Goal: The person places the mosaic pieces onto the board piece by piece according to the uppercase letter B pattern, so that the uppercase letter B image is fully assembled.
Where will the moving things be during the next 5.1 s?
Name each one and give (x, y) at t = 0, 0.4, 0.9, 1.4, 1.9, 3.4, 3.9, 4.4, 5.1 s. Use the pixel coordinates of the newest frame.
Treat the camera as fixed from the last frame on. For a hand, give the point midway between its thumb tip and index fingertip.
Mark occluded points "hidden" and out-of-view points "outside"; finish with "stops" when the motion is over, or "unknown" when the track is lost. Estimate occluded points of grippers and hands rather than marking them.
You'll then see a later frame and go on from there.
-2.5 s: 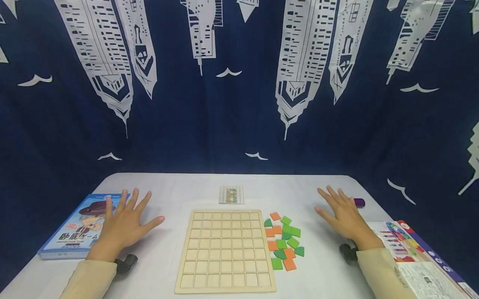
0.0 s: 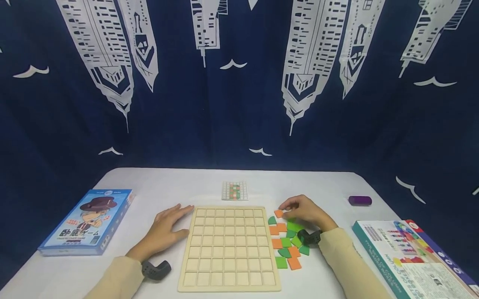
orange square tile: (279, 213) (279, 212) (278, 205) (274, 197) (260, 198) (221, 215) stops
right hand: (286, 215) (287, 214) (285, 209) (280, 199) (267, 199) (228, 214) (226, 217) (226, 217) (247, 210)

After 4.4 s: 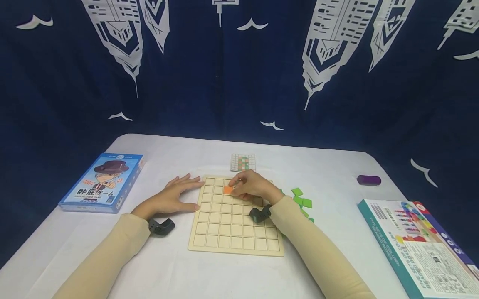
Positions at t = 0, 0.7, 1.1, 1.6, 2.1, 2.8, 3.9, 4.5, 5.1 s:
light green square tile: (297, 192) (297, 192) (297, 192) (297, 192) (297, 192) (297, 192) (295, 186) (283, 182) (265, 185)
right hand: (236, 191) (257, 186) (277, 182) (299, 178) (307, 179) (307, 191) (303, 189) (291, 185) (273, 187)

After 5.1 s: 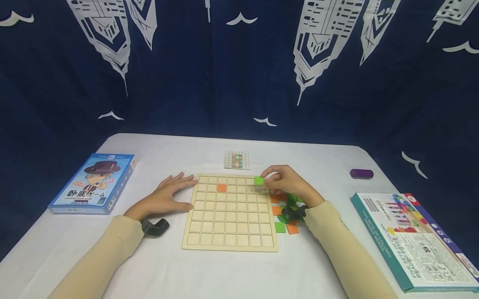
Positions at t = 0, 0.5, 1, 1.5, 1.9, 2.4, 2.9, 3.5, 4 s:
light green square tile: (259, 181) (245, 183) (236, 185) (233, 187) stops
right hand: (267, 183) (252, 185) (244, 186) (240, 188) (240, 189) (241, 188) (257, 181) (277, 178) (279, 181)

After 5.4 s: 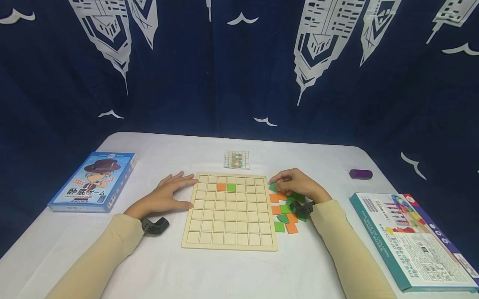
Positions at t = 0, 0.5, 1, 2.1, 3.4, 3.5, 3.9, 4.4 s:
dark green quarter-circle tile: (273, 187) (271, 182) (265, 185) (243, 185) (240, 188) stops
right hand: (278, 186) (277, 183) (271, 184) (250, 185) (247, 187) (247, 187) (260, 186) (288, 183)

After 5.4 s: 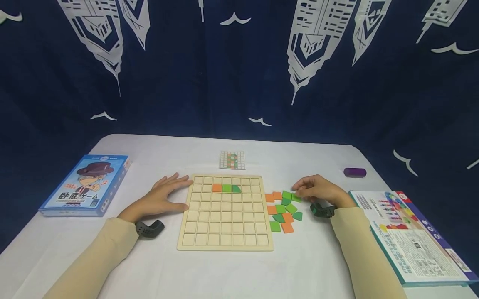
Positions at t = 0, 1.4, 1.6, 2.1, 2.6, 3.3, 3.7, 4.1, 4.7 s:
light green square tile: (296, 198) (294, 187) (292, 184) (277, 182) (259, 183) (234, 188) (227, 190) (222, 192) (217, 195)
right hand: (299, 193) (302, 190) (301, 187) (285, 184) (267, 186) (242, 189) (235, 191) (230, 193) (226, 197)

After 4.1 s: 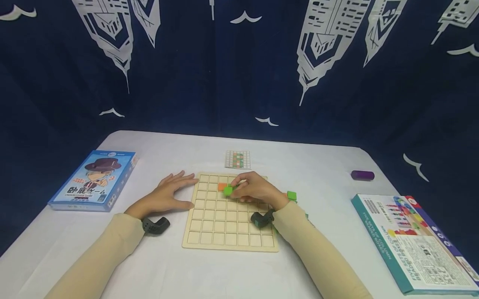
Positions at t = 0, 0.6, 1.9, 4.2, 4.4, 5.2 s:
orange square tile: (283, 196) (283, 196) hidden (283, 196) (283, 193) (284, 187)
right hand: (236, 193) (232, 196) (251, 187) (289, 198) (289, 195) (292, 190)

